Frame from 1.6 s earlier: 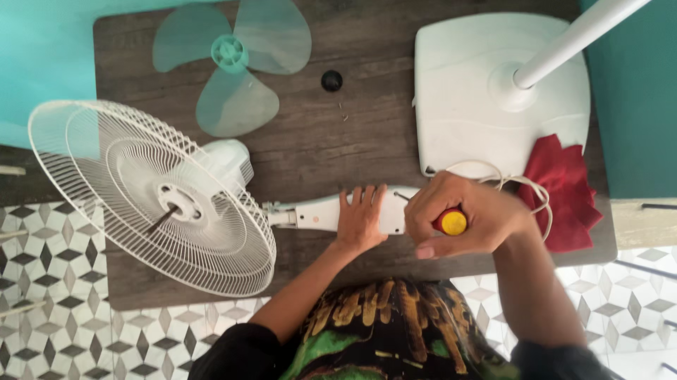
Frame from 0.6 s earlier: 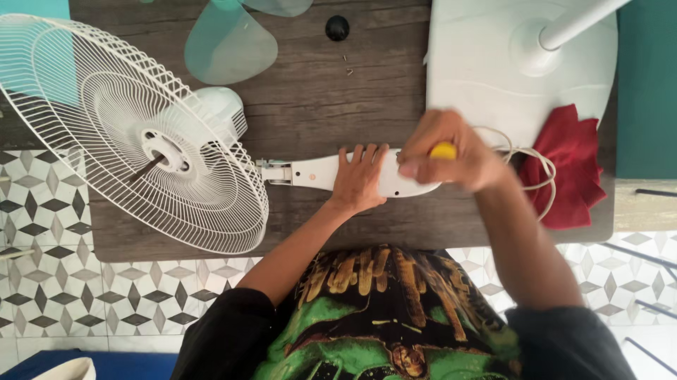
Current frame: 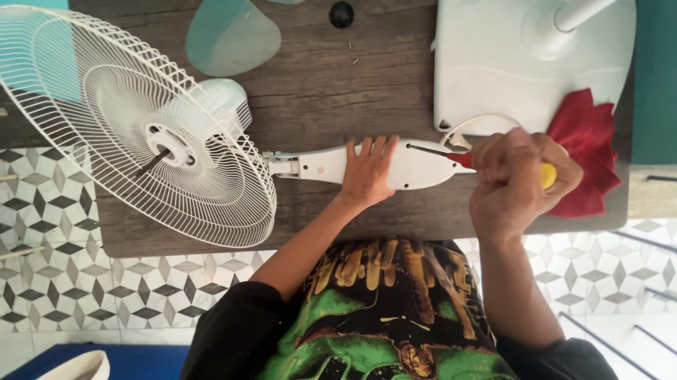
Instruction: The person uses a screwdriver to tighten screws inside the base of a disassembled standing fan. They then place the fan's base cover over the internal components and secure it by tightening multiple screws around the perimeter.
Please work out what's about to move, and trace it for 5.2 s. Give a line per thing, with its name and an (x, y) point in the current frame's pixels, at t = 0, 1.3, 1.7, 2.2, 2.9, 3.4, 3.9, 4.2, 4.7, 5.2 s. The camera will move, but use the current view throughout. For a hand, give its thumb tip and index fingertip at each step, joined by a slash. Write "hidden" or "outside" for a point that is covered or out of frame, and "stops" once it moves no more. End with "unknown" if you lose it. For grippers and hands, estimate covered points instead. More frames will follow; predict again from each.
red screwdriver with yellow cap: (481, 163) (462, 182) (482, 158) (484, 156) (488, 158) (617, 215) (593, 208) (588, 203) (563, 215) (523, 199)
left hand: (389, 188)/(394, 138) (390, 179)/(396, 139) (388, 186)/(395, 139) (389, 186)/(393, 134) (385, 183)/(387, 132) (387, 180)/(389, 130) stops
right hand: (520, 140)/(509, 186) (441, 166)/(481, 176) (445, 157)/(455, 150) (464, 124)/(466, 153) (462, 132)/(510, 137) (642, 179)/(644, 195) (619, 175)/(643, 196) (613, 170)/(637, 194) (536, 185)/(567, 192) (483, 173)/(487, 197)

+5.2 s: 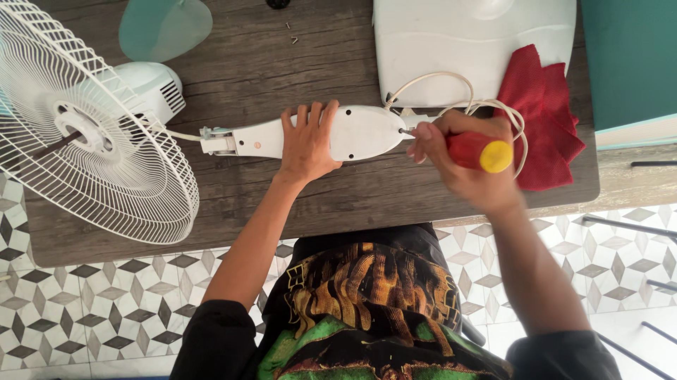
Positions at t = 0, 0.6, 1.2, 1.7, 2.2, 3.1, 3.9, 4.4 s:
red screwdriver with yellow cap: (463, 148) (459, 131) (477, 124) (480, 133) (484, 160) (425, 127) (360, 129) (409, 128)
right hand: (419, 126)/(428, 152) (445, 148)/(459, 113) (453, 140)/(502, 107) (455, 139)/(512, 119) (472, 191)/(473, 169) (408, 127)/(430, 103) (345, 153)/(345, 113) (381, 122)/(430, 115)

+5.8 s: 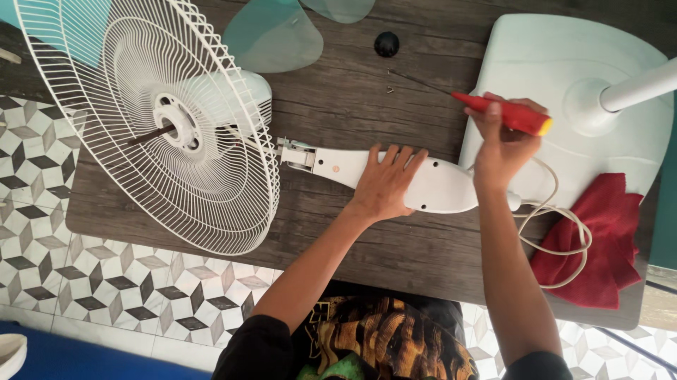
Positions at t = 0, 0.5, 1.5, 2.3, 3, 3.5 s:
red screwdriver with yellow cap: (487, 107) (587, 206) (557, 233) (556, 230) (559, 233) (578, 256)
small metal screw: (389, 72) (446, 138) (410, 162) (407, 163) (409, 165) hidden
left hand: (413, 214)/(424, 152) (419, 163)/(407, 138) (417, 176)/(412, 167) (417, 176)/(411, 167) (419, 180)/(418, 173) (421, 184)/(413, 168)
right hand: (494, 105)/(513, 101) (631, 217)/(637, 206) (603, 242)/(594, 237) (598, 237)/(591, 233) (592, 235)/(606, 242) (608, 263)/(653, 269)

